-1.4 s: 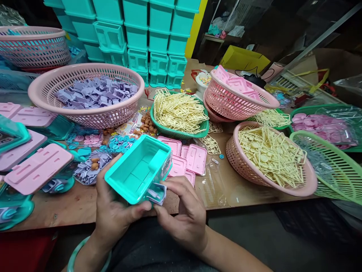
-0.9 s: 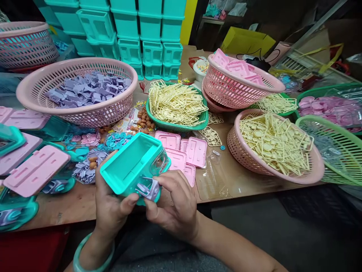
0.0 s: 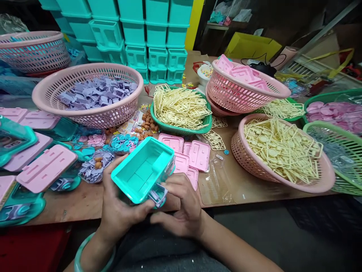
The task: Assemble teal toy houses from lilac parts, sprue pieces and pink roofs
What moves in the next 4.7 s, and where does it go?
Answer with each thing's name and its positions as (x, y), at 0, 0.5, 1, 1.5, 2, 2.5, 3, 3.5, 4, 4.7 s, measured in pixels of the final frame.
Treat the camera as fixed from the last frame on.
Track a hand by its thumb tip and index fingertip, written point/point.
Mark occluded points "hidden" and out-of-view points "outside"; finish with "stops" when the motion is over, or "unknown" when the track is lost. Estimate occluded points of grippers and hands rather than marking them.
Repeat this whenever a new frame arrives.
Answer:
teal toy house with lilac door: (144, 172) (140, 172) (139, 175) (135, 176) (151, 180) (157, 181) (158, 184) (156, 185) (157, 184) (161, 176)
left hand: (159, 201)/(128, 158) (151, 216)/(117, 161) (155, 219)/(112, 164) (155, 218)/(120, 160) (155, 216)/(137, 159) (158, 213)/(135, 154) (158, 212)/(138, 160) (164, 216)/(142, 155) (159, 212)/(144, 153) (154, 195)/(138, 150)
right hand: (154, 216)/(161, 188) (159, 207)/(166, 194) (158, 209)/(164, 197) (155, 219)/(154, 205) (151, 211)/(167, 146) (158, 202)/(172, 150) (153, 210)/(169, 161) (166, 221)/(160, 198) (156, 211)/(158, 193) (163, 203)/(174, 141)

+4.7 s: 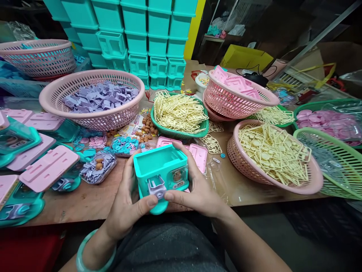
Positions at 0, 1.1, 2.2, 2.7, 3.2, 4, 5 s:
teal toy house with lilac door: (161, 175) (161, 173) (170, 172) (181, 174) (208, 190) (234, 178) (234, 178)
left hand: (155, 192)/(139, 151) (145, 176)/(144, 150) (158, 174)/(149, 143) (181, 187)/(166, 148) (204, 223)/(184, 162) (149, 201)/(143, 172) (168, 128)/(168, 121)
right hand: (163, 199)/(173, 143) (152, 182)/(172, 143) (172, 177)/(176, 147) (186, 183)/(191, 145) (226, 221)/(220, 159) (228, 195)/(263, 194) (174, 144)/(169, 145)

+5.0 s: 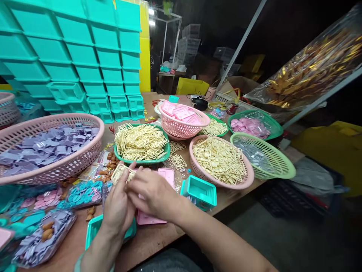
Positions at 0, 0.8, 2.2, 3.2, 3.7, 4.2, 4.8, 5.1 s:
bunch of cream sprue pieces: (122, 175) (151, 185) (142, 167) (173, 184) (175, 202) (175, 208) (151, 211) (87, 222)
left hand: (126, 169)/(128, 160) (144, 173)/(152, 165) (134, 153)/(144, 146) (173, 177)/(176, 167) (176, 198)/(178, 190) (166, 191)/(178, 186) (160, 217)/(158, 193) (85, 214)/(96, 199)
right hand: (132, 183)/(130, 185) (151, 177)/(158, 178) (167, 154)/(169, 150) (178, 171)/(178, 168) (211, 160)/(209, 151) (190, 206)/(182, 210) (157, 219)/(158, 187) (109, 190)/(102, 188)

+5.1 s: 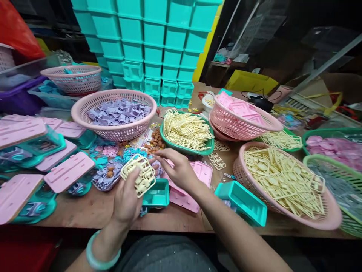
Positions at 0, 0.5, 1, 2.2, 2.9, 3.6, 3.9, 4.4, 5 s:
teal toy house with lilac door: (155, 195) (155, 195) (155, 195) (155, 195) (155, 195) (148, 195) (149, 195) (152, 195) (144, 211)
pink toy roof: (178, 184) (178, 184) (178, 184) (178, 184) (178, 184) (178, 184) (178, 184) (187, 183) (164, 180)
bunch of cream sprue pieces: (139, 175) (122, 173) (116, 171) (141, 170) (149, 174) (144, 195) (151, 195) stops
small sticker packet: hidden hidden (149, 139) (155, 160) (158, 158) hidden hidden hidden hidden
left hand: (142, 169)/(147, 161) (122, 164)/(129, 157) (116, 160)/(123, 151) (146, 159)/(147, 155) (139, 165)/(143, 159) (147, 205)/(144, 173) (147, 203)/(141, 175) (151, 209)/(146, 179) (146, 182)/(161, 169)
right hand: (158, 158)/(151, 154) (141, 142)/(143, 140) (151, 132)/(157, 141) (173, 156)/(171, 156) (152, 175)/(154, 151) (152, 200)/(140, 183) (165, 197)/(158, 184) (198, 193)/(190, 190) (160, 196)/(162, 162)

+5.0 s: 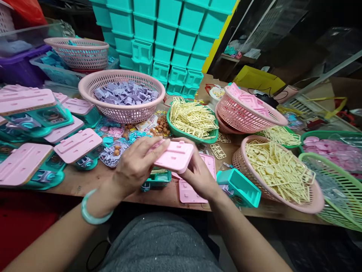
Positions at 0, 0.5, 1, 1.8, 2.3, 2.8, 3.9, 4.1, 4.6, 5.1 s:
teal toy house with lilac door: (158, 178) (158, 178) (139, 184) (139, 183) (138, 188) (148, 192) (161, 180) (165, 177) (154, 178) (155, 185)
pink toy roof: (174, 156) (156, 166) (147, 174) (144, 175) (143, 175) (152, 169) (159, 160) (147, 154) (131, 179) hidden
left hand: (156, 156)/(174, 143) (140, 168)/(154, 151) (144, 178)/(143, 157) (149, 189)/(142, 163) (142, 177)/(142, 157) (137, 164)/(145, 156) (152, 198)/(142, 152) (159, 196)/(144, 150) (148, 191)/(133, 162) (165, 210)/(157, 163)
right hand: (172, 167)/(172, 140) (162, 176)/(160, 157) (152, 186)/(148, 162) (150, 188)/(145, 167) (160, 171)/(155, 150) (157, 188)/(153, 160) (166, 200)/(166, 154) (183, 183)/(168, 153) (155, 199)/(162, 158) (155, 199)/(172, 158)

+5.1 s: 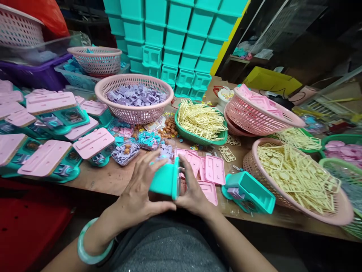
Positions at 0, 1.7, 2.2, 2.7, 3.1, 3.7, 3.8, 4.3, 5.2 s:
teal toy house with lilac door: (249, 193) (249, 193) (249, 193) (248, 187) (181, 178) (172, 186) (173, 186) (173, 188) (167, 183)
teal toy house with lilac door: (166, 180) hidden hidden hidden (75, 129) stops
right hand: (164, 196)/(181, 156) (140, 197)/(136, 184) (202, 192)/(199, 181) (269, 197)/(257, 189) (197, 167)/(190, 159) (178, 209)/(187, 157) (179, 205)/(186, 157) (178, 202)/(183, 161) (160, 194)/(159, 190)

